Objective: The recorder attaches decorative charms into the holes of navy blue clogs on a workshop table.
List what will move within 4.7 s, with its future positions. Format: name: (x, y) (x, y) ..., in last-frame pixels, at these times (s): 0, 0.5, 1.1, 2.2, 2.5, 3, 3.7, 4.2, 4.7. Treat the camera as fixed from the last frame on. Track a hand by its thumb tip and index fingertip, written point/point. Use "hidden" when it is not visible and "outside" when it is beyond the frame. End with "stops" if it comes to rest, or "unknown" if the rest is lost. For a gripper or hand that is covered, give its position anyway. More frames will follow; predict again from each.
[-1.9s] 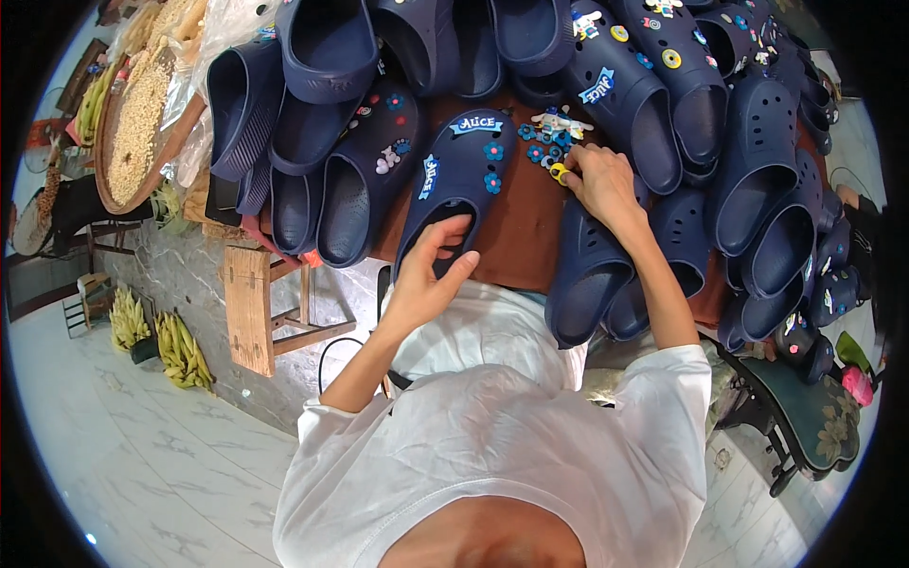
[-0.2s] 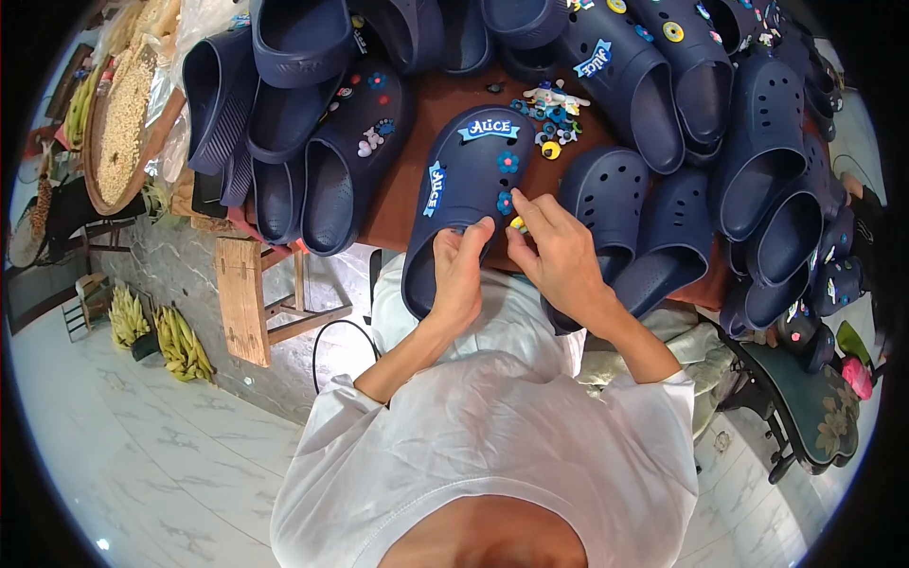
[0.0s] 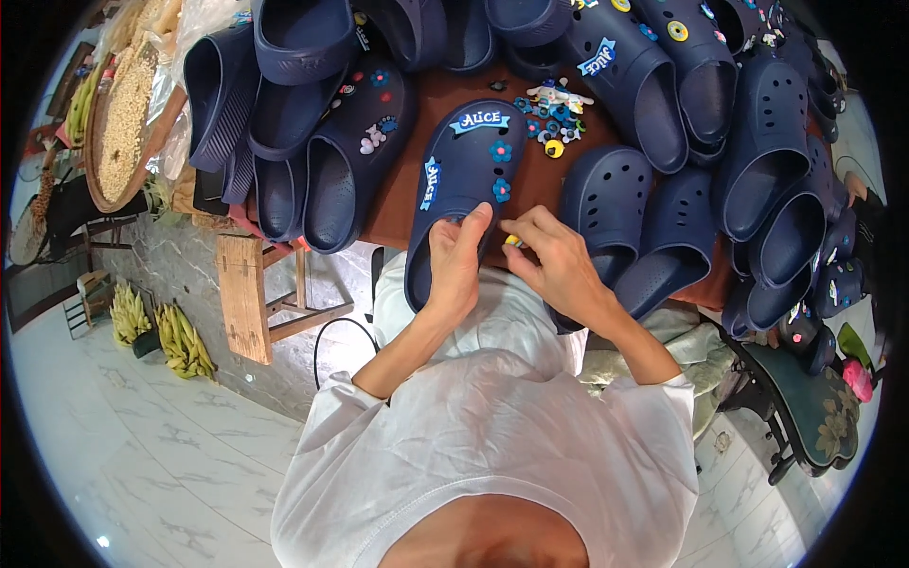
round yellow charm: (511, 240) (553, 179) (544, 165) stops
left hand: (483, 208)/(481, 231) (493, 222)/(489, 230) (483, 207)/(491, 199) (507, 225)/(496, 202) (515, 232)/(502, 208) (507, 237)/(506, 218) (502, 231)/(503, 214) (488, 219)/(497, 208) (472, 222)/(484, 209)
right hand: (514, 251)/(509, 218) (556, 191)/(554, 171) (575, 143)/(570, 128) (524, 190)/(524, 183) (527, 195)/(533, 189) (522, 200)/(538, 188) (528, 155)/(532, 133) (532, 140)/(533, 129) (563, 134)/(562, 123)

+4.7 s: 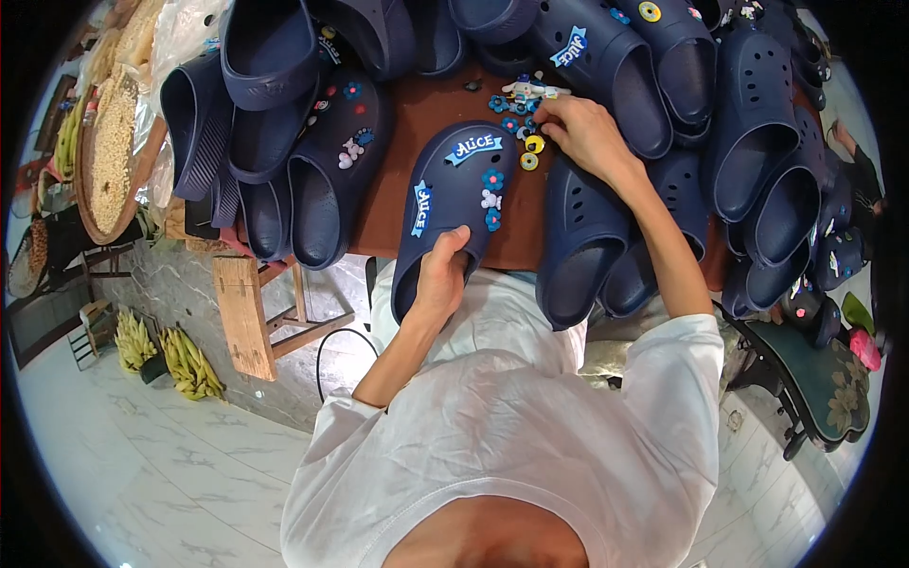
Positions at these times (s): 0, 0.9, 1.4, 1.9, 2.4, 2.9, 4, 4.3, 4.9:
small white bubble charm: (490, 200) (499, 206) (489, 190) (488, 199) (506, 204) (513, 207) (503, 206) (505, 207) (495, 202)
pale heart charm: hidden (516, 161) (515, 161) (514, 160) (513, 160) (519, 162) (504, 159) (505, 162) (496, 155)
left hand: (459, 226)/(470, 212) (470, 235)/(480, 227) (456, 222)/(467, 192) (458, 233)/(465, 213) (480, 241)/(491, 224) (498, 251)/(498, 233) (484, 244)/(486, 229) (487, 246)/(493, 235) (471, 232)/(469, 236)
right hand: (545, 128)/(544, 118) (514, 174)/(524, 154) (534, 160)/(532, 148) (544, 172)/(539, 157) (517, 162)/(519, 157) (521, 160)/(524, 162) (505, 174)/(521, 161) (507, 169)/(519, 160) (516, 171)/(518, 146)

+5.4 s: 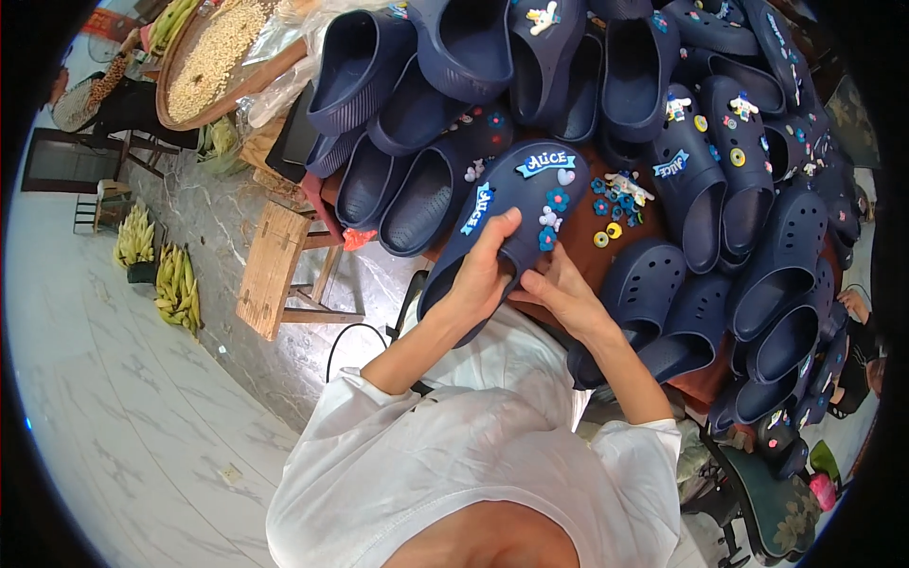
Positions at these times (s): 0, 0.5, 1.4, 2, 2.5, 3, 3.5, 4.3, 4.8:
navy clog with two Alice banners: (504, 224) (480, 178) (424, 132) (427, 130) stops
navy clog: (633, 298) (633, 298) (633, 298) (633, 298) (633, 298) (646, 315) (534, 238) (520, 249) (506, 246)
small white bubble charm: (550, 219) (552, 148) (504, 113) (503, 121) stops
pale heart charm: (565, 176) (570, 119) (525, 90) (526, 100) stops
heap of colorful charms: (619, 199) (619, 199) (619, 199) (619, 199) (619, 199) (619, 199) (619, 199) (603, 200) (639, 218)
left hand: (504, 211)/(535, 209) (520, 220)/(513, 170) (449, 170)/(466, 129) (467, 170)/(473, 139) (557, 297)/(574, 275) (578, 348)/(599, 335) (522, 322)/(538, 310) (517, 250)/(523, 246) (501, 263)/(500, 262)
right hand: (521, 273)/(529, 232) (524, 197)/(514, 180) (464, 153)/(458, 151) (483, 176)/(487, 164) (655, 277)/(668, 257) (635, 325)/(646, 303) (537, 266)/(541, 240) (606, 210)/(611, 186) (584, 205)/(587, 185)

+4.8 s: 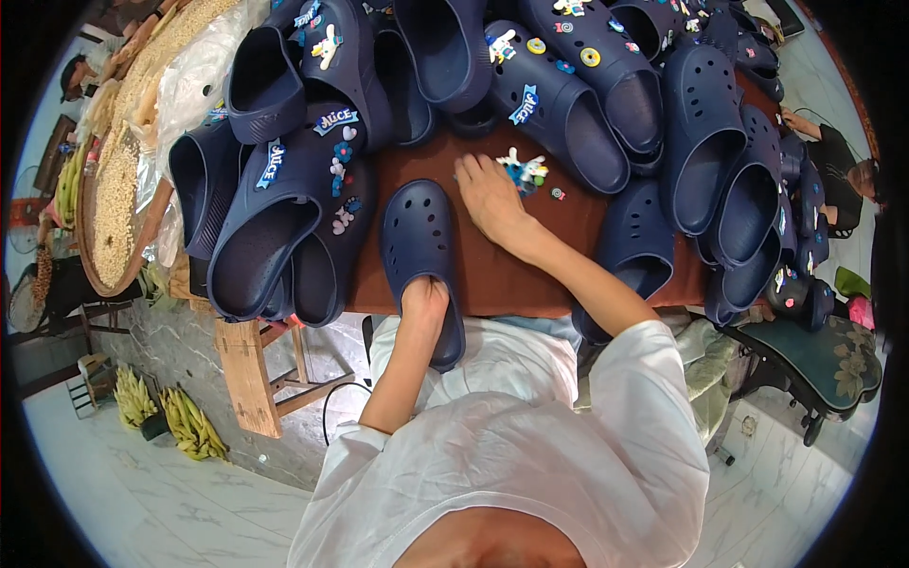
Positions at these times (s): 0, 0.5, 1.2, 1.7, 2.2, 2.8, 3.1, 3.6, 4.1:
navy clog: (422, 263) (432, 270) (437, 275) (447, 278) (449, 283) (444, 282) stops
heap of colorful charms: (523, 172) (508, 194) (504, 198) (492, 195) stops
left hand: (429, 278)/(429, 276) (441, 264)/(442, 250) (441, 273)/(441, 259) (463, 270)/(462, 255) (466, 271)/(466, 257) (458, 263)/(461, 250) (459, 258)/(463, 245) (461, 247)/(466, 234) (453, 248)/(461, 235)
right hand: (466, 189)/(459, 168) (543, 191)/(531, 161) (550, 189)/(546, 178) (488, 222)/(488, 214) (484, 228)/(484, 214) (484, 230)/(480, 215) (483, 237)/(478, 223) (474, 236)/(465, 218) (478, 213)/(464, 198)

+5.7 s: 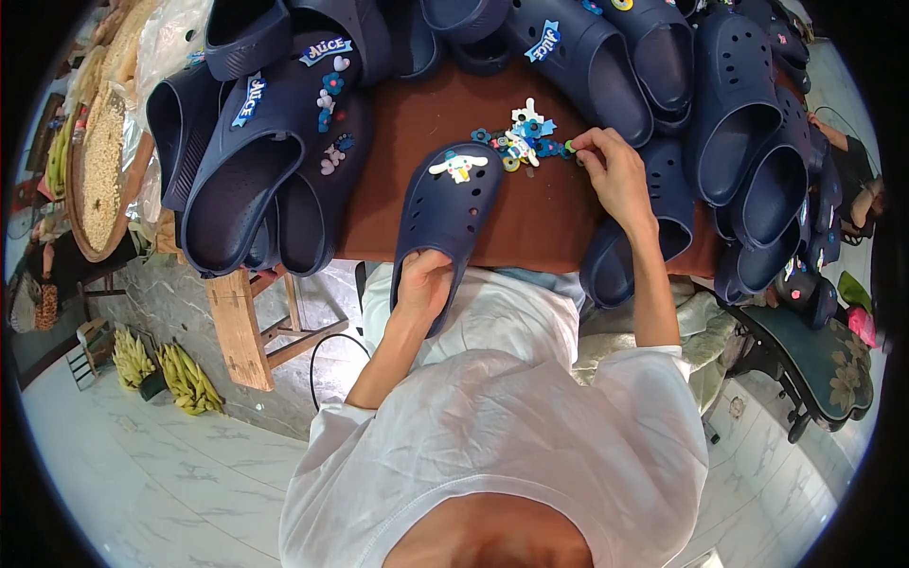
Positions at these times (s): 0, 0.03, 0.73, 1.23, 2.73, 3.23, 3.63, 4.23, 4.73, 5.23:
white cartoon puppy charm: (457, 166) (456, 166) (465, 165) (473, 165) (478, 169) (478, 166) (456, 164) (447, 165) (440, 165) (433, 165)
blue flower charm: hidden hidden (551, 152) (490, 189) (499, 191) (497, 193) (476, 189) (469, 187) (464, 186) (459, 185)
left hand: (440, 257)/(447, 227) (439, 257)/(446, 227) (452, 229)/(461, 208) (467, 230)/(478, 216) (479, 246)/(487, 231) (474, 238)/(483, 221) (461, 241)/(462, 216) unknown
right hand: (582, 153)/(577, 145) (581, 152)/(577, 145) (556, 167)/(558, 155) (503, 205)/(501, 186) (501, 201)/(512, 189) (521, 168)/(518, 159) (499, 220)/(486, 190) (586, 164)/(580, 141) (557, 147)/(547, 122) (564, 149)/(558, 142)

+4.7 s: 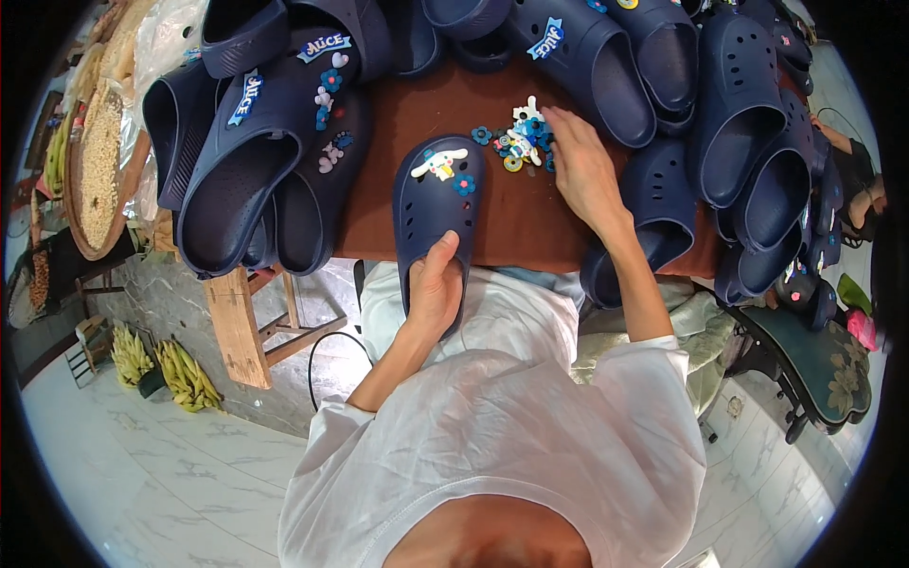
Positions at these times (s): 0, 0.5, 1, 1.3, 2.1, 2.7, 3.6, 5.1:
white cartoon puppy charm: (439, 163) (432, 163) (443, 160) (454, 165) (489, 167) (528, 159) (487, 187) (439, 162)
blue Alice banner charm: hidden (543, 129) (533, 136) (534, 139) (469, 204) (435, 228) (438, 215) (405, 218)
left hand: (450, 234)/(447, 210) (442, 235)/(442, 209) (453, 231)/(449, 206) (414, 229)/(440, 207) (447, 228)/(457, 203) (438, 225)/(455, 206) (420, 224)/(431, 212) (431, 229)/(440, 214)
right hand: (558, 146)/(548, 120) (564, 148)/(559, 141) (550, 139)/(548, 126) (551, 140)/(552, 129) (486, 218)/(477, 198) (456, 217)/(452, 206) (467, 243)/(446, 223) (532, 167)/(532, 145)

